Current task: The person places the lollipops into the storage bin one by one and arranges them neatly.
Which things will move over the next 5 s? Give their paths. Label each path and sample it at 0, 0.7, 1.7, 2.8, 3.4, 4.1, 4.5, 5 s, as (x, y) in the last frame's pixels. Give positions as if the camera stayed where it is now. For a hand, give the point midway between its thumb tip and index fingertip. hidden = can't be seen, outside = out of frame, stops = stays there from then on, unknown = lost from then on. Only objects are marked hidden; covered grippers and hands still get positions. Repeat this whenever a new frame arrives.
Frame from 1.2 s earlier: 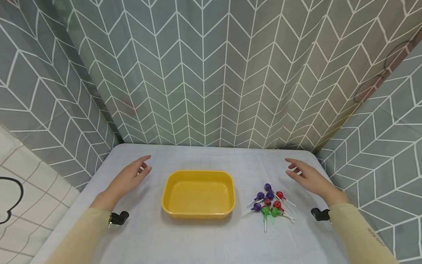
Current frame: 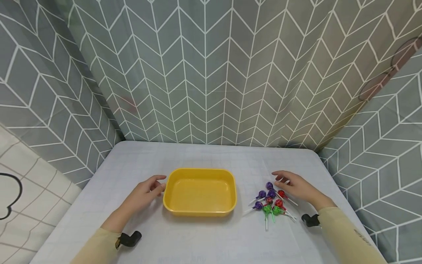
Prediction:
purple lollipop: (270, 187) (270, 187) (269, 187) (273, 184) (274, 178) (259, 174) (248, 174) (231, 174)
right hand: (274, 181) (271, 181) (269, 185) (271, 184) (272, 177) (256, 173) (245, 173) (228, 174)

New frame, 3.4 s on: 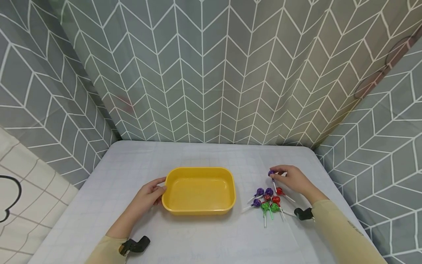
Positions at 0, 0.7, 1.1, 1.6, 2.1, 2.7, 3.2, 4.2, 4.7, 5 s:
purple lollipop: (272, 176) (257, 172) (247, 173) (230, 173) (211, 178) (196, 179) (188, 179) (177, 181) (176, 186) (175, 188)
right hand: (270, 175) (254, 172) (243, 172) (227, 173) (208, 178) (193, 181) (184, 179) (174, 183) (173, 187) (173, 188)

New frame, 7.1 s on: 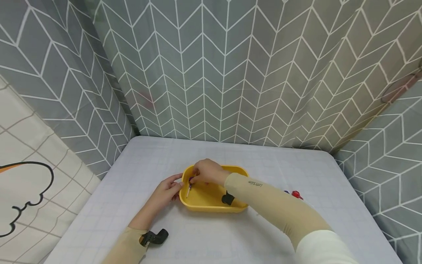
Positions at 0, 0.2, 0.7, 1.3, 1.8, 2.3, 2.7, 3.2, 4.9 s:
right hand: (190, 180) (190, 181) (192, 176) (200, 169) (212, 165) (230, 160) (245, 161) (257, 167) (277, 194)

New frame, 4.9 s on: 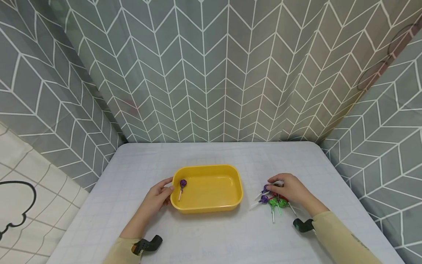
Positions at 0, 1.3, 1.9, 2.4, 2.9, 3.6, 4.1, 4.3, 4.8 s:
purple lollipop: (266, 189) (262, 187) (259, 184) (260, 179) (258, 175) (251, 171) (244, 168) (241, 169) (232, 170)
right hand: (267, 187) (260, 187) (258, 185) (260, 178) (258, 174) (250, 169) (242, 168) (239, 168) (230, 169)

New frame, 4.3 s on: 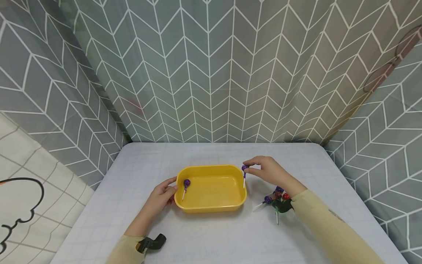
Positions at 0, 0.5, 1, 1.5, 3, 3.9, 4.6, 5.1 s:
purple lollipop: (245, 170) (236, 171) (227, 174) (219, 175) (202, 172) (192, 182) (192, 185) (191, 187)
right hand: (243, 169) (234, 170) (224, 173) (216, 175) (197, 173) (187, 182) (188, 186) (188, 188)

